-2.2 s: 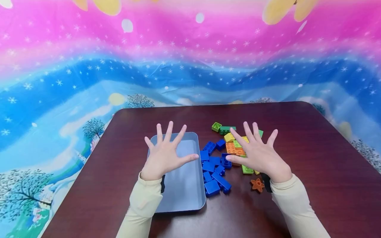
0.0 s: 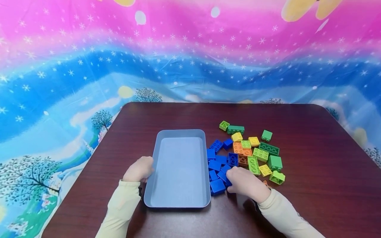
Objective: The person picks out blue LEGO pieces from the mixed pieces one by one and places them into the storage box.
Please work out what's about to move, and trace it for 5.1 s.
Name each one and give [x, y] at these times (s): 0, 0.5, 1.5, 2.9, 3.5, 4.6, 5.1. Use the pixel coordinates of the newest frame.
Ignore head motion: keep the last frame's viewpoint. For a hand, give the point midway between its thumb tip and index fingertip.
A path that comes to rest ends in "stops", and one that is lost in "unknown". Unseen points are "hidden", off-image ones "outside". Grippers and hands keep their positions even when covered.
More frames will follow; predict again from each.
long blue LEGO brick: [226, 180] [226, 180] [232, 175] [223, 172] [215, 174] [200, 181] [196, 184]
right hand: [231, 188] [230, 188] [242, 181] [231, 178] [223, 179] [208, 184] [203, 187]

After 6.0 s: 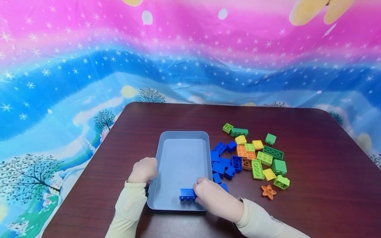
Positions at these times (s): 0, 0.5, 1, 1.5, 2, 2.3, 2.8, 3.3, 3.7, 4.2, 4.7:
long blue LEGO brick: [190, 194] [185, 197] [184, 201] stops
right hand: [198, 199] [192, 202] [191, 205] [191, 205] [191, 201] [195, 195] [201, 182] [215, 163] [228, 156] [234, 154] [234, 157]

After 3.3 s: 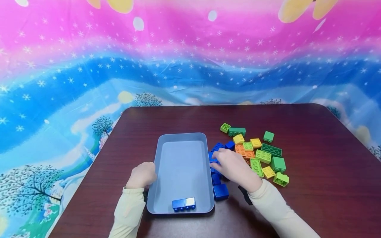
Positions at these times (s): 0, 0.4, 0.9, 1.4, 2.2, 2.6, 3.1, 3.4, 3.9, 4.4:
right hand: [213, 164] [226, 156] [231, 154] [232, 157] [232, 159] stops

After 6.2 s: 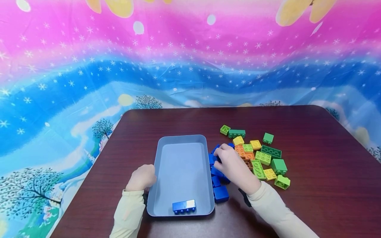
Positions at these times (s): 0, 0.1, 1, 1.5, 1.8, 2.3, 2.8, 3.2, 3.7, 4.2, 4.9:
blue 2x3 LEGO brick: [218, 159] [215, 161] [199, 177] [193, 183] [191, 186] [190, 189] [191, 191] [192, 193] [197, 190] stops
right hand: [217, 160] [214, 161] [196, 178] [191, 184] [190, 187] [187, 191] [188, 192] [189, 193] [191, 188] [198, 178] [212, 168]

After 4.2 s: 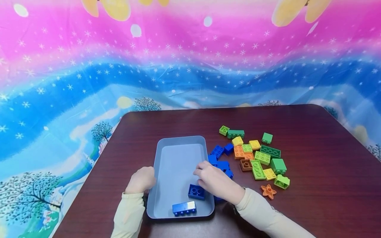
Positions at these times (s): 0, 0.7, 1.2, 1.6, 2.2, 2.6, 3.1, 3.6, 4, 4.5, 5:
right hand: [197, 179] [211, 169] [222, 168] [227, 173] [228, 174] [229, 173] [228, 175] [228, 177] [230, 174] [230, 172] [230, 171]

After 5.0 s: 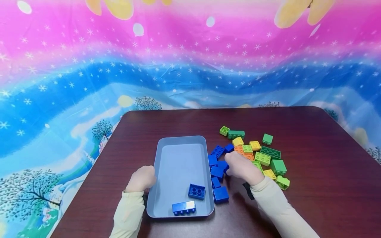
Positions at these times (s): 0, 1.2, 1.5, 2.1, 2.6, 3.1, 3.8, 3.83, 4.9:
small square blue LEGO brick: [227, 169] [218, 165] [214, 165] [206, 167] [194, 172] [187, 181] [182, 190] stops
right hand: [231, 171] [221, 166] [216, 166] [208, 167] [196, 173] [187, 180] [181, 187] [181, 187] [186, 189]

